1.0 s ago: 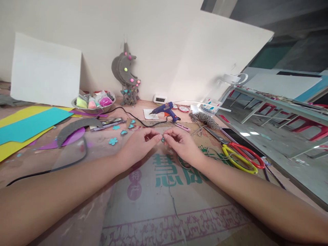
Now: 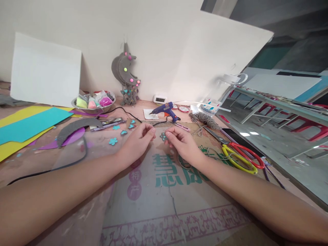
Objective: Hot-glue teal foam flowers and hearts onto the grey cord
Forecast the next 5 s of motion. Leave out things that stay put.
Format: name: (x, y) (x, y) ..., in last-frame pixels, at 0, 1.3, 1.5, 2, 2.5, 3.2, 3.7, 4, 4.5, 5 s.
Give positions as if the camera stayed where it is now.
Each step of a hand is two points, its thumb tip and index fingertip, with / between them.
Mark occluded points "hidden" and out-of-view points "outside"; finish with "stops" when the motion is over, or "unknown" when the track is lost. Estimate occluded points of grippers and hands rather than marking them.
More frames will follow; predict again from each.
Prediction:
grey cord with teal foam flower: (163, 137) (161, 137) (161, 136) (164, 132) (166, 130) (165, 131) (164, 132) (164, 132) stops
left hand: (154, 129)/(155, 133) (159, 133)/(159, 137) (159, 134)/(161, 134) (150, 125)/(151, 131) (157, 132)/(157, 133) (154, 131)/(157, 131) (156, 132)/(158, 133) (155, 132)/(157, 132) (150, 132)/(154, 131) (159, 133)/(159, 137)

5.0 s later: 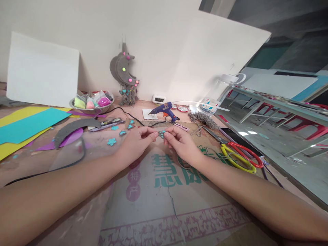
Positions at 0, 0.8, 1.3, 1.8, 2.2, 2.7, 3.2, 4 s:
left hand: (158, 133)/(158, 137) (155, 132)/(156, 132) (157, 132)/(156, 131) (151, 133)/(154, 132) (156, 130)/(159, 136) (157, 133)/(159, 139) (159, 135)/(160, 138) (159, 134)/(159, 143)

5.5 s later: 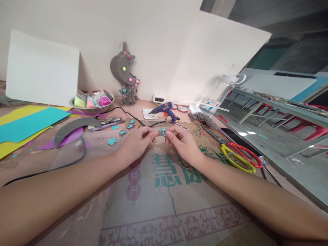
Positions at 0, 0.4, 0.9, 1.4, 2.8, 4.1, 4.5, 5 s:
left hand: (157, 132)/(155, 140) (152, 125)/(152, 135) (158, 133)/(158, 137) (149, 125)/(151, 136) (150, 131)/(152, 136) (158, 135)/(159, 138) (159, 136)/(161, 139) (157, 133)/(157, 133)
right hand: (166, 132)/(166, 138) (168, 130)/(168, 137) (167, 131)/(166, 138) (167, 131)/(167, 137) (168, 130)/(168, 138) (162, 137)/(166, 142) (164, 136)/(163, 137) (164, 134)/(166, 140)

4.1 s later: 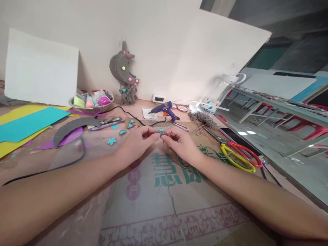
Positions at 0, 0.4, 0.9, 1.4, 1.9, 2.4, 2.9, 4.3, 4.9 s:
blue hot glue gun: (164, 109) (164, 109) (164, 109) (164, 109) (164, 109) (164, 109) (164, 109) (182, 108) (184, 133)
left hand: (158, 134)/(159, 137) (159, 136)/(161, 138) (157, 132)/(156, 133) (154, 130)/(153, 131) stops
right hand: (162, 136)/(165, 141) (163, 135)/(163, 136) (164, 133)/(166, 139) (168, 130)/(169, 126) (167, 131)/(169, 132) (171, 132)/(175, 129) (178, 117)/(178, 120) (177, 116)/(177, 121) (178, 138)/(179, 138)

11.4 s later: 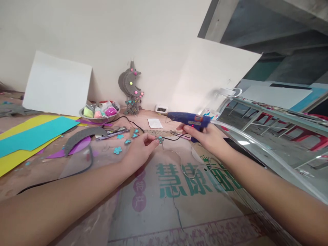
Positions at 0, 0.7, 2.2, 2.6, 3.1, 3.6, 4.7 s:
grey cord with teal foam flower: (160, 139) (161, 140) (164, 145) stops
blue hot glue gun: (190, 120) (164, 119) (168, 120) stops
left hand: (160, 140)/(156, 143) (159, 141)/(158, 143) (162, 145)/(160, 148) (165, 147)/(163, 145) (166, 149)/(164, 145) (164, 146)/(166, 149) (163, 147)/(164, 153)
right hand: (185, 126)/(181, 127) (165, 124)/(168, 124) (172, 143)/(168, 146) (169, 145)/(166, 150) (168, 146)/(165, 150) (168, 147)/(164, 150) (167, 146)/(168, 145)

